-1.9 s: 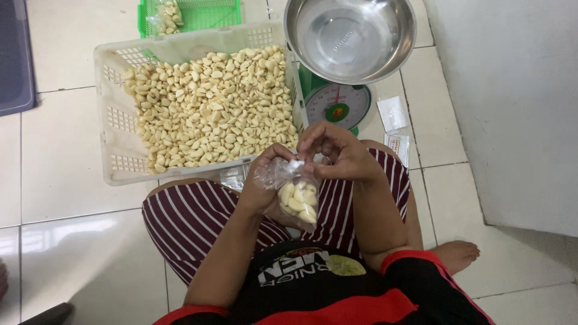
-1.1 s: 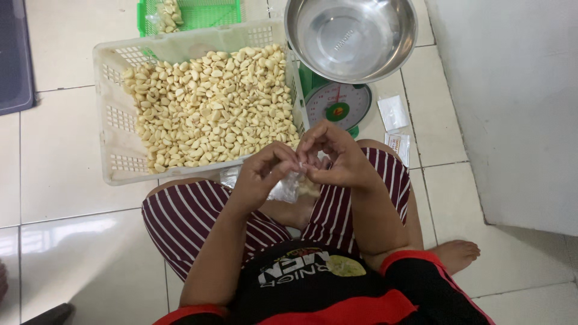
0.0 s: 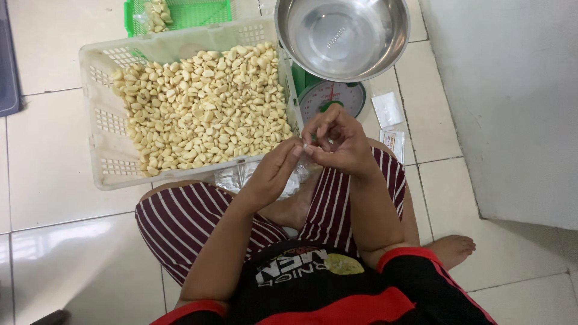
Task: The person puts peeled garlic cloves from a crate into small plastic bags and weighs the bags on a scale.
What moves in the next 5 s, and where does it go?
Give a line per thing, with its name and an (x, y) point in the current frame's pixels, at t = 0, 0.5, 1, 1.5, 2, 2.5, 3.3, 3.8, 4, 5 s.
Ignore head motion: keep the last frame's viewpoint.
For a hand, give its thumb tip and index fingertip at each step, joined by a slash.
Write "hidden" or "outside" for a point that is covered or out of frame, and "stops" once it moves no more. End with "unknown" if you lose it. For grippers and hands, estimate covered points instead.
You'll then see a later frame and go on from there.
knotted plastic bag of garlic: (309, 153) (316, 170) (285, 159) (257, 136) outside (159, 4) (111, 7) hidden hidden hidden
left hand: (301, 155)/(310, 160) (307, 167)/(314, 152) (289, 185)/(269, 139) (252, 155)/(229, 125) (247, 151)/(249, 145) (231, 132)/(239, 127) (231, 138)/(235, 130) (259, 181)/(258, 170) (261, 191)/(251, 167) (227, 158)/(212, 142)
right hand: (305, 152)/(321, 139) (305, 139)/(325, 121) (288, 186)/(277, 146) (261, 144)/(262, 125) outside (147, 16)/(160, 7) (130, 33)/(118, 28) (281, 135)/(276, 139) (272, 173)/(267, 173) (246, 162)/(245, 153)

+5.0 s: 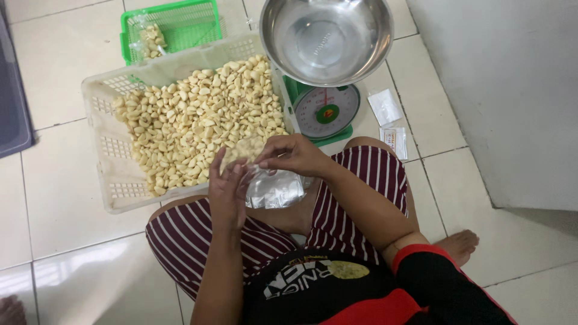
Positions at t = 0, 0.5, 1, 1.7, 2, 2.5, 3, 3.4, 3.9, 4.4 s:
open clear plastic bag: (247, 157) (240, 152) (223, 166) (235, 190) (262, 196) (268, 193) (268, 189) (262, 183) (273, 179) (266, 175)
left hand: (240, 171)/(224, 155) (209, 154)/(209, 145) (143, 177)/(140, 174) (189, 197)/(166, 190) (276, 194)/(257, 188) (277, 195)/(263, 192) (276, 204)/(263, 204) (262, 187)/(260, 196) (282, 199)/(272, 206) (264, 184)/(257, 185)
right hand: (260, 173)/(257, 164) (274, 194)/(268, 186) (289, 159)/(285, 154) (280, 162)/(280, 155) (262, 197)/(260, 182) (268, 189)/(269, 175) (269, 190)/(269, 176) (265, 180)/(260, 167) (274, 170)/(267, 153) (269, 183)/(261, 163)

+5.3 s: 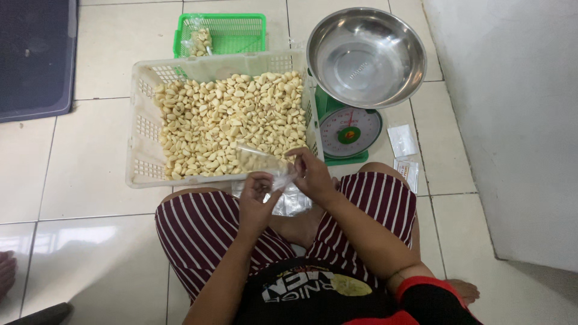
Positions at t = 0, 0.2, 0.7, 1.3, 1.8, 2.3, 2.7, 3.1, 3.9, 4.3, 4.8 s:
open clear plastic bag: (268, 167) (269, 170) (281, 177) (278, 170) (263, 175) (273, 180) (272, 179) (271, 180) (270, 179) (272, 178) (252, 166)
left hand: (286, 194)/(270, 181) (278, 190)/(267, 181) (279, 187)/(265, 171) (281, 186)/(283, 191) (258, 177)/(261, 172) (278, 185)/(279, 176) (271, 185)/(271, 175) (269, 183)/(270, 172) (267, 183)/(267, 171) (260, 186)/(260, 169) (236, 175)/(236, 168)
right hand: (290, 170)/(287, 159) (283, 180)/(280, 159) (287, 171)/(290, 150) (291, 170)/(288, 175) (281, 182)/(283, 163) (291, 177)/(286, 172) (287, 187)/(275, 168) (290, 183)/(279, 167) (290, 182)/(278, 164) (292, 168)/(282, 154) (303, 149)/(297, 150)

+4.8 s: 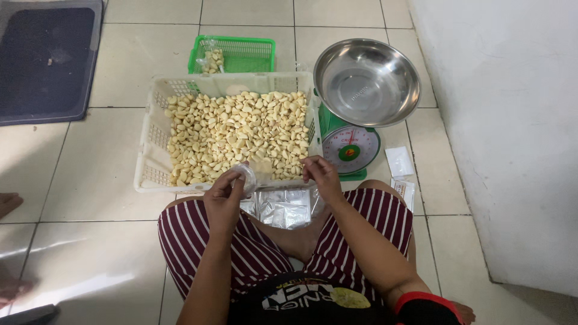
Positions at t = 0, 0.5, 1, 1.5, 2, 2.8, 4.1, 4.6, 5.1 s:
open clear plastic bag: (257, 175) (275, 180) (289, 186) (285, 190) (284, 185) (284, 180) (262, 158) (233, 147) (247, 152)
left hand: (242, 183)/(242, 176) (279, 197)/(283, 190) (285, 201)/(280, 195) (272, 190)/(279, 199) (296, 196)/(286, 194) (282, 192)/(290, 180) (262, 175)/(267, 159) (234, 155)/(231, 140) (249, 153)/(248, 143)
right hand: (306, 162)/(300, 163) (282, 192)/(288, 184) (295, 187)/(297, 180) (296, 195)/(295, 175) (297, 184)/(294, 189) (285, 194)/(279, 193) (262, 175)/(263, 169) (267, 179)/(269, 155) (271, 185)/(279, 168)

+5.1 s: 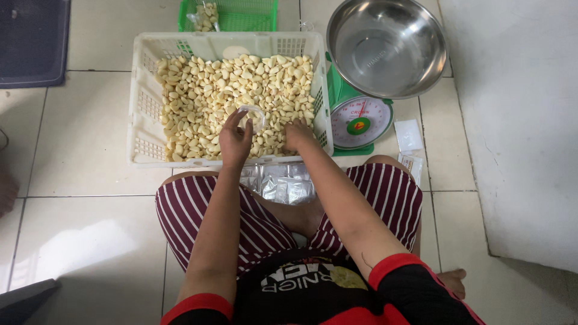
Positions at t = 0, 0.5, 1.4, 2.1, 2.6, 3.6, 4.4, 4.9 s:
handful of peeled garlic cloves: hidden hidden hidden hidden hidden hidden (287, 117) (258, 112)
left hand: (253, 120)/(251, 109) (243, 123)/(244, 110) (244, 121)/(241, 107) (254, 126)/(247, 112) (263, 137)/(262, 115) (244, 115)/(241, 110) (248, 123)/(248, 115) (252, 128)/(250, 116)
right hand: (275, 155)/(283, 137) (276, 159)/(275, 149) (270, 157)/(267, 147) (280, 108)/(268, 110) (256, 116)/(251, 118) (291, 123)/(292, 105) (283, 110)/(277, 107) (261, 115)/(254, 112)

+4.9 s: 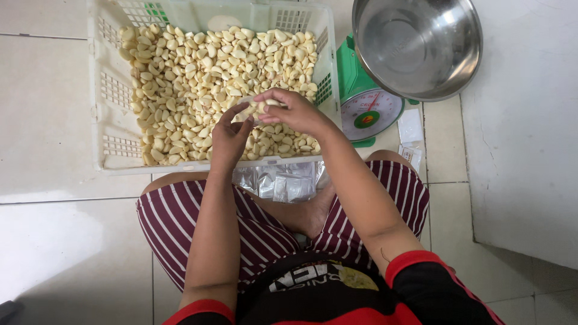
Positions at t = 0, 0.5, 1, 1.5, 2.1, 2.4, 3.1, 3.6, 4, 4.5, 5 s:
open clear plastic bag: (249, 112) (249, 111) (247, 110) (249, 110) (245, 114) (248, 110) (252, 118) (251, 119) (250, 120) (247, 113) (261, 105)
handful of peeled garlic cloves: hidden hidden (283, 140) (285, 116) hidden hidden hidden hidden hidden hidden hidden
left hand: (253, 125)/(249, 110) (248, 119)/(243, 105) (242, 112)/(241, 102) (245, 115)/(244, 105) (243, 116)/(240, 104) (243, 118)/(243, 104) (251, 116)/(248, 105) (243, 131)/(252, 112) (242, 131)/(251, 112) (209, 107)/(217, 97) (271, 136)/(252, 99)
right hand: (267, 112)/(256, 107) (277, 152)/(276, 130) (277, 158)/(271, 145) (280, 116)/(276, 109) (256, 117)/(238, 112) (273, 123)/(274, 122) (282, 160)/(285, 152) (275, 121)/(272, 119) (258, 112)/(253, 107) (254, 113)/(248, 109) (265, 98)/(268, 84)

